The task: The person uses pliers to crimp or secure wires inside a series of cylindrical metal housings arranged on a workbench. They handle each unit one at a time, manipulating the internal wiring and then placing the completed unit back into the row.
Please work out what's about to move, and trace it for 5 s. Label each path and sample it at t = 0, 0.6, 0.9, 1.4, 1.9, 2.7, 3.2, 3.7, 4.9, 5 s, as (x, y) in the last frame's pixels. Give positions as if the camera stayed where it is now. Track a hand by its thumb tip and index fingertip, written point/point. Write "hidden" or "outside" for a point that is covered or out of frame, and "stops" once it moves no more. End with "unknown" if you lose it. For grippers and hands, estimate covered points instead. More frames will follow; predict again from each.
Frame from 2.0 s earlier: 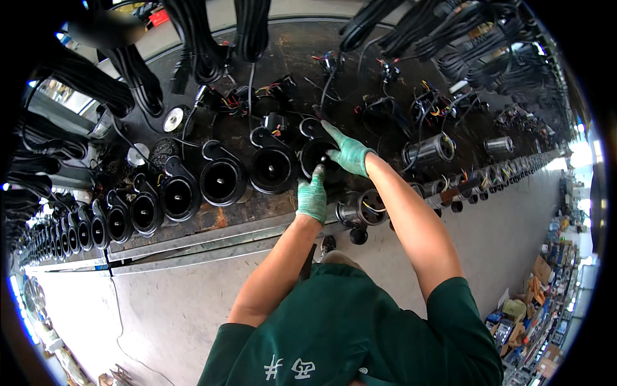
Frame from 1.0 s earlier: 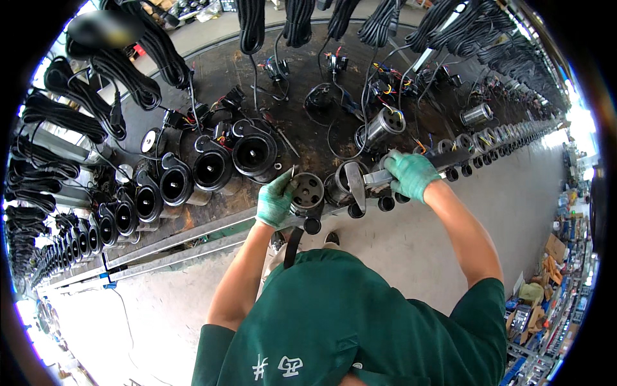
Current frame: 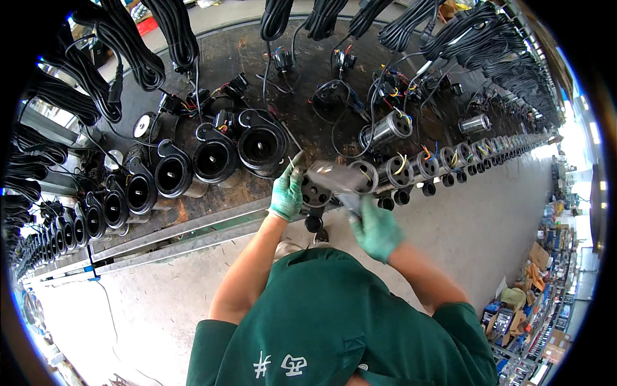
hammer with wooden handle: (349, 197) (340, 197) (350, 191) (384, 193) (416, 172) (423, 167) stops
steel pump housing with black base: (313, 192) (314, 194) (312, 194) (310, 194) (302, 195) (299, 158) (300, 167) (305, 159) (307, 139) (307, 139)
left hand: (299, 168)/(302, 154) (298, 170)/(298, 153) (295, 170)/(293, 154) (297, 174)/(285, 153) (322, 209)/(283, 182) (312, 162)/(291, 149) (306, 167)/(293, 160) (318, 166)/(302, 155) (309, 144)/(306, 143) (309, 143)/(306, 144)
right hand: (348, 217)/(357, 201) (348, 215)/(356, 203) (349, 212)/(358, 197) (393, 201)/(392, 187) (425, 178)/(417, 163) (315, 210)/(307, 199) (316, 200)/(308, 185) (317, 144)/(314, 125) (317, 137)/(310, 118) (316, 137)/(311, 116)

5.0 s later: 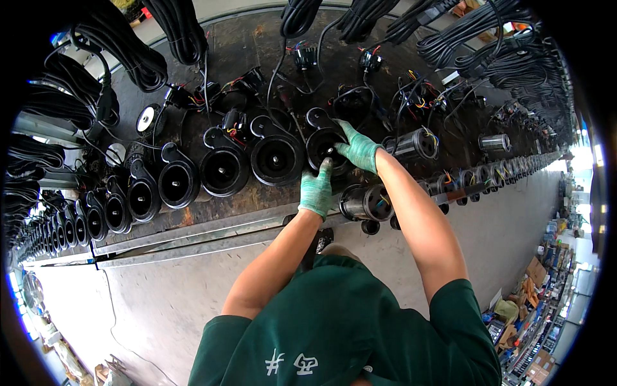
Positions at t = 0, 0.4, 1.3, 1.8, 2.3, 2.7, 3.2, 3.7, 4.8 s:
hammer with wooden handle: (443, 198) (443, 198) (445, 207) (430, 225) (426, 222) (426, 218) (423, 211) (426, 210) (406, 216)
left hand: (330, 157)/(325, 154) (322, 158)/(321, 158) (368, 204)/(373, 184) (371, 207)/(374, 199) (373, 218)/(375, 205) (371, 233)/(380, 217) (373, 232)/(382, 217) (373, 237)/(383, 221) (380, 252)/(382, 226)
right hand: (336, 147)/(332, 122) (397, 160)/(391, 141) (446, 215)/(449, 206) (422, 239)/(425, 233) (416, 239)/(417, 236) (418, 234)/(421, 225) (418, 228)/(423, 216) (421, 227)/(428, 216) (410, 225)/(415, 212)

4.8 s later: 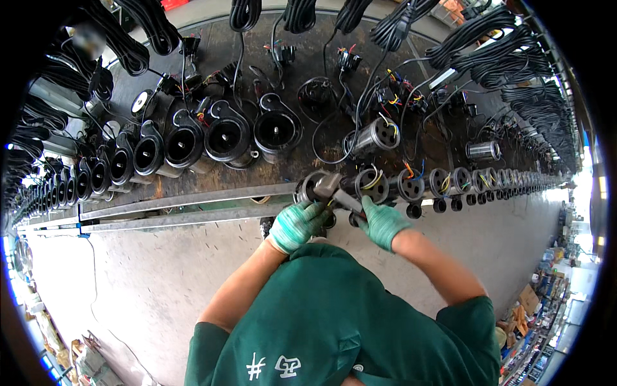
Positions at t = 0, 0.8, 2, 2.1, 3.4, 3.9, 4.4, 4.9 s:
hammer with wooden handle: (347, 201) (421, 190) (410, 185) stops
steel pump housing with black base: (316, 190) (318, 191) (308, 166) (307, 170) (320, 130) (320, 131) (316, 128) (323, 128)
left hand: (324, 242)/(327, 213) (327, 213)/(300, 172) (307, 155)/(309, 160) (304, 159)/(310, 165) (311, 140)/(307, 139) (275, 139)/(263, 130) (272, 141)/(258, 132) (265, 163)/(260, 160)
right hand: (359, 216)/(367, 203) (424, 201)/(428, 186) (325, 205)/(310, 188) (323, 202)/(308, 184) (327, 146)/(325, 132) (322, 143)/(330, 119) (318, 145)/(328, 121) (414, 149)/(410, 135)

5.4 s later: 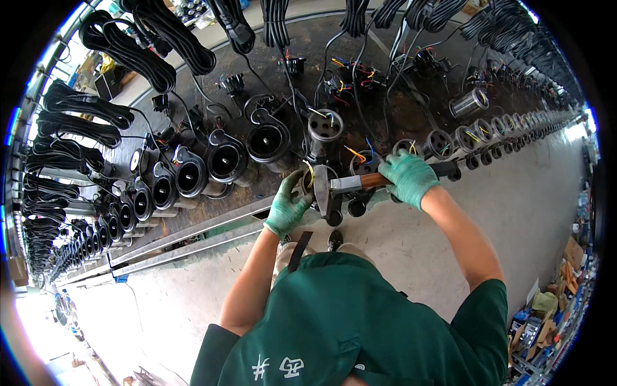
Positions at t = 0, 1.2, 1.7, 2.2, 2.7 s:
hammer with wooden handle: (351, 182) (360, 191) (364, 190) (368, 198) (350, 199)
left hand: (311, 198)/(300, 172) (309, 179)/(309, 175) stops
right hand: (393, 183)/(387, 170) (366, 221)/(378, 208) (363, 221)/(376, 210) (363, 225)/(377, 216) (361, 222)/(372, 212)

